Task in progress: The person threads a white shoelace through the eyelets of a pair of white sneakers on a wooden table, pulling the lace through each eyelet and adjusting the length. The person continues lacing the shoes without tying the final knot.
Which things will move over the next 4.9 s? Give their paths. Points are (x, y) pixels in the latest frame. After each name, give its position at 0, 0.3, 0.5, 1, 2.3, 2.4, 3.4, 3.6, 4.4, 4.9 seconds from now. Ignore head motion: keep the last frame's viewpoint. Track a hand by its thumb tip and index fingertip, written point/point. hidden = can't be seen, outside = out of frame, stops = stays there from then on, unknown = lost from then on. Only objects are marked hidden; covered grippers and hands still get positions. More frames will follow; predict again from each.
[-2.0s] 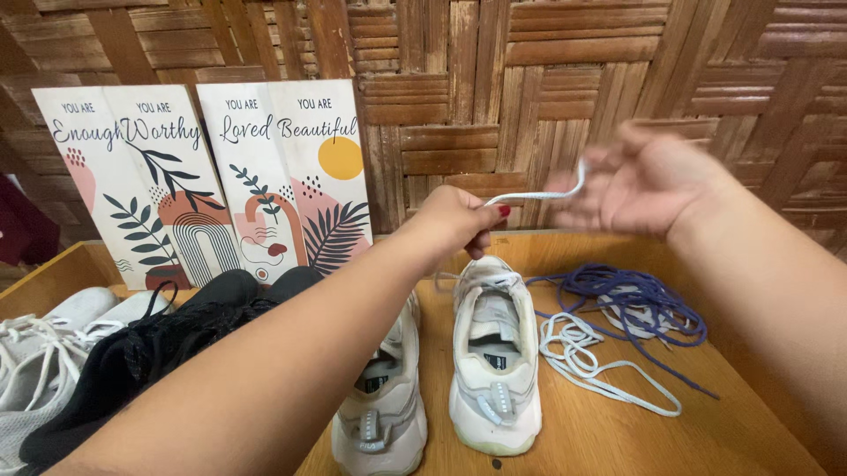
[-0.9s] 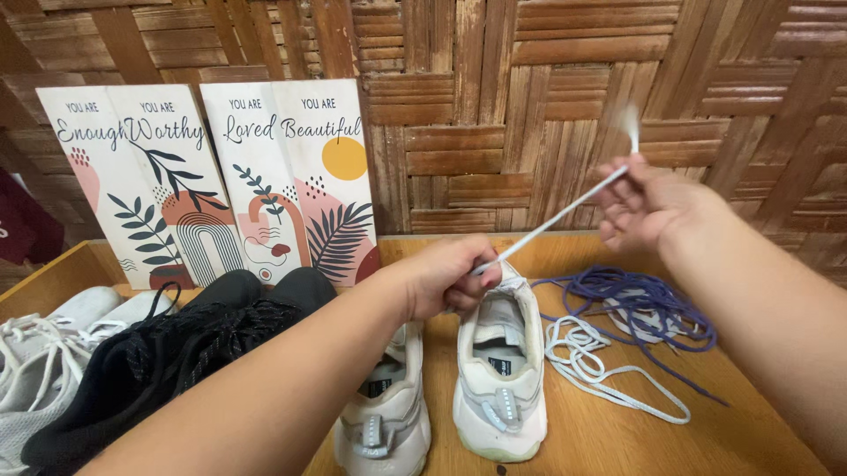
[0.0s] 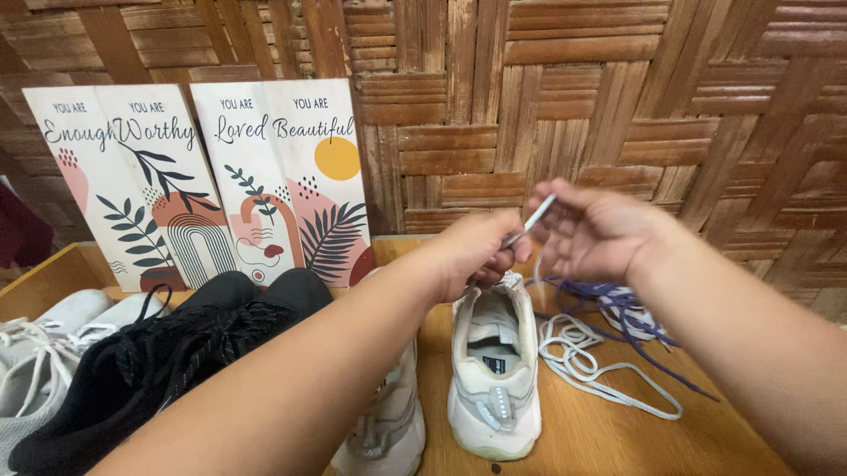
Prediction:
white sneaker: (494, 368) (494, 368) (494, 368) (494, 368) (491, 363) (491, 363) (488, 361) (485, 364) (474, 361) (460, 367)
white shoelace: (527, 226) (554, 211) (552, 213) (613, 257) (467, 283) (467, 283) (446, 283) (426, 269) (442, 290) (387, 262)
left hand: (519, 229)/(517, 256) (493, 243)/(484, 270) (476, 246)/(467, 272) (555, 232)/(554, 247) (451, 295)/(462, 293) (453, 295)/(464, 294) (437, 273)/(445, 280) (409, 255)/(414, 264) (424, 280)/(414, 274) (367, 196)/(377, 211)
right hand: (556, 180)/(543, 191) (632, 147)/(621, 155) (671, 148)/(659, 149) (694, 107)/(676, 112) (479, 292)/(482, 302) (478, 293)/(483, 302) (453, 288)/(483, 302) (449, 290)/(475, 279) (450, 311)/(505, 274) (450, 314)/(500, 272)

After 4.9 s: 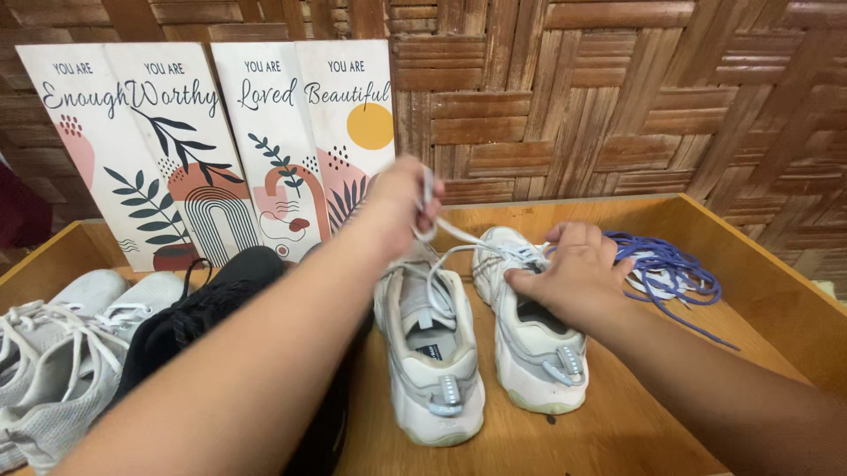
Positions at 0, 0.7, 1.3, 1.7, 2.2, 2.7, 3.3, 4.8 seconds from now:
white sneaker: (536, 328) (527, 330) (528, 332) (528, 330) (547, 327) (554, 328) (548, 329) (551, 315)
white shoelace: (443, 231) (505, 258) (472, 232) (493, 243) (498, 252) (522, 258) (512, 245) (580, 168)
left hand: (422, 164)/(434, 180) (485, 256)/(473, 247) (449, 192)/(445, 208) (497, 221)/(496, 219) (465, 248)/(456, 236) (500, 261)/(483, 245) (508, 238)/(486, 241) (572, 152)/(566, 162)
right hand: (509, 280)/(554, 238) (502, 288)/(536, 247) (509, 289)/(547, 253) (504, 286)/(542, 247) (525, 283)/(562, 244) (524, 285)/(560, 238) (528, 242)/(527, 248) (584, 112)/(555, 168)

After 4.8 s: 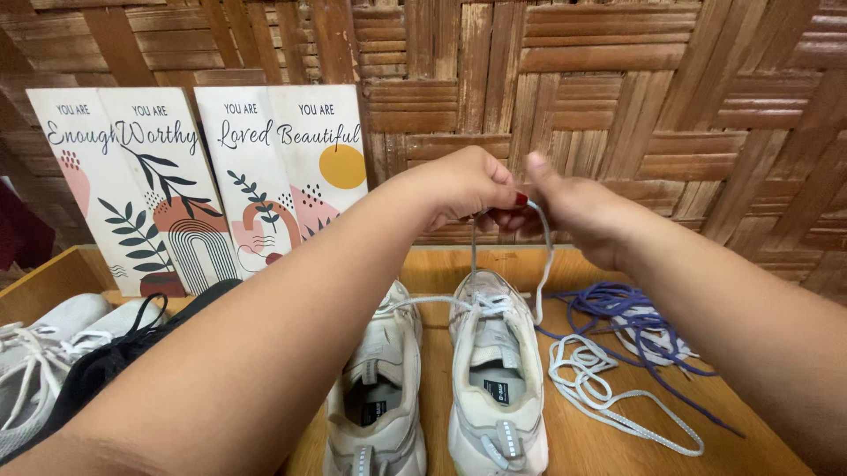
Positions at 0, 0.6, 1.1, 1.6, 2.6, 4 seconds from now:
white shoelace: (529, 218) (484, 238) (476, 223) (482, 238) (510, 301) (572, 273)
left hand: (519, 201)/(512, 211) (488, 208)/(485, 229) (407, 218)/(400, 221) (461, 232)/(457, 245) (502, 307)/(496, 306) (482, 331)/(492, 314)
right hand: (532, 160)/(507, 216) (537, 212)/(543, 236) (551, 228)/(549, 249) (515, 235)/(516, 257) (527, 311)/(510, 299) (668, 235)/(639, 233)

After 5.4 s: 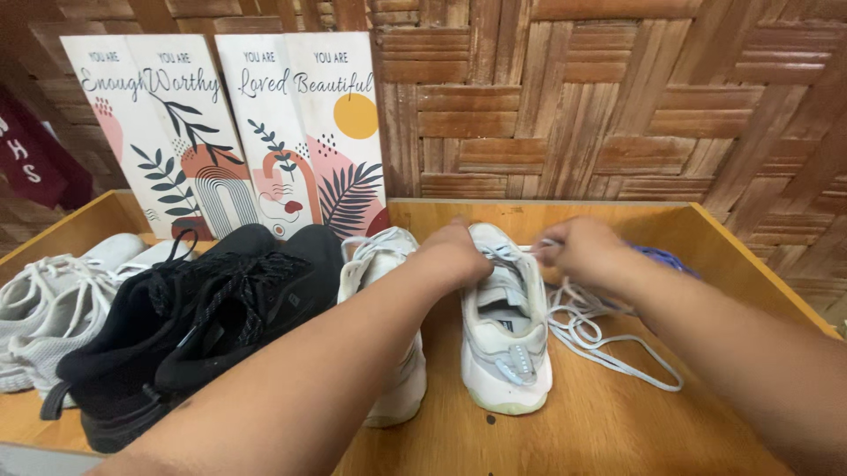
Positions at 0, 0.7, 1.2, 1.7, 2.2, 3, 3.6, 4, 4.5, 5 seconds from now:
white shoelace: (536, 251) (545, 247) (511, 250) (536, 264) (629, 268) (501, 253) (472, 252) (471, 263) (467, 263) (443, 247)
left hand: (482, 270)/(458, 231) (455, 245)/(457, 241) (490, 253)/(487, 255) (479, 263)/(478, 243) (488, 266)/(474, 233) (455, 270)/(461, 266) (462, 270)/(465, 263) (461, 269)/(459, 271) (455, 261)/(466, 268) (425, 237)/(434, 245)
right hand: (538, 261)/(539, 255) (593, 262)/(597, 256) (518, 251)/(519, 257) (531, 261)/(539, 271) (581, 196)/(584, 197) (508, 241)/(499, 237) (482, 262)/(481, 237) (480, 271)/(490, 252) (483, 272)/(491, 261) (508, 284)/(519, 222)

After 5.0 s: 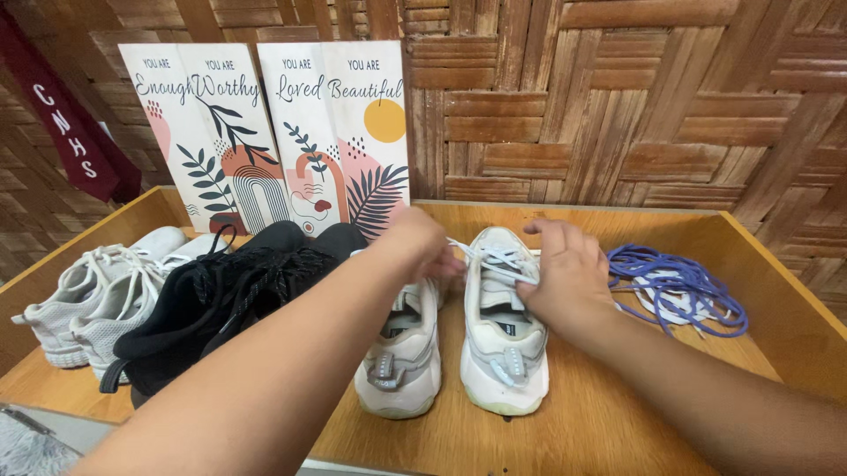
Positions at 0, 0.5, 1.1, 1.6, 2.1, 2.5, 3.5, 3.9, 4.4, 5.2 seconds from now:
white shoelace: (458, 247) (449, 242) (478, 254) (454, 233) (457, 247) (463, 247) (479, 253) (465, 254) (475, 257) (480, 254)
left hand: (441, 237)/(449, 244) (417, 217)/(417, 206) (456, 264)/(461, 260) (424, 224)/(412, 201) (425, 243)/(416, 213) (437, 247)/(447, 223) (453, 253)/(453, 253) (435, 245)/(432, 250) (460, 261)/(467, 265) (467, 256)/(457, 261)
right hand: (519, 285)/(531, 225) (529, 276)/(536, 270) (516, 279)/(519, 265) (521, 283)/(546, 264) (525, 281)/(552, 259) (525, 283)/(551, 262) (527, 252)/(538, 254) (527, 287)/(539, 264) (498, 266)/(501, 266) (521, 290)/(545, 259)

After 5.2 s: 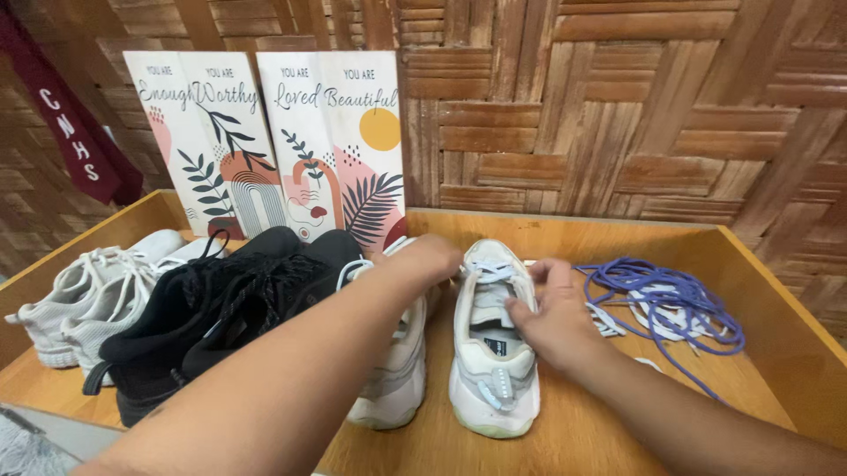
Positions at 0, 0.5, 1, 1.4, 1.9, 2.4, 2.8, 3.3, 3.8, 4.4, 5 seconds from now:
white shoelace: (474, 267) (472, 260) (471, 246) (518, 235) (588, 237) (587, 233) (581, 208) (566, 190) (555, 205) (468, 261) (494, 278)
left hand: (460, 269)/(451, 273) (452, 271)/(455, 275) (470, 262)/(464, 262) (531, 208)/(541, 215) (490, 267)/(483, 277) (579, 224)/(578, 231) (537, 199)/(528, 205) (518, 171)/(491, 187) (525, 189)/(511, 213) (515, 229)/(512, 236) (491, 268)/(496, 271)
right hand: (511, 305)/(537, 274) (494, 277)/(496, 270) (482, 271)/(480, 284) (512, 233)/(502, 239) (673, 193)/(656, 192) (614, 198)/(592, 226) (642, 195)/(652, 232) (647, 188)/(649, 214) (599, 201)/(597, 229) (529, 221)/(528, 243) (528, 284)/(521, 281)

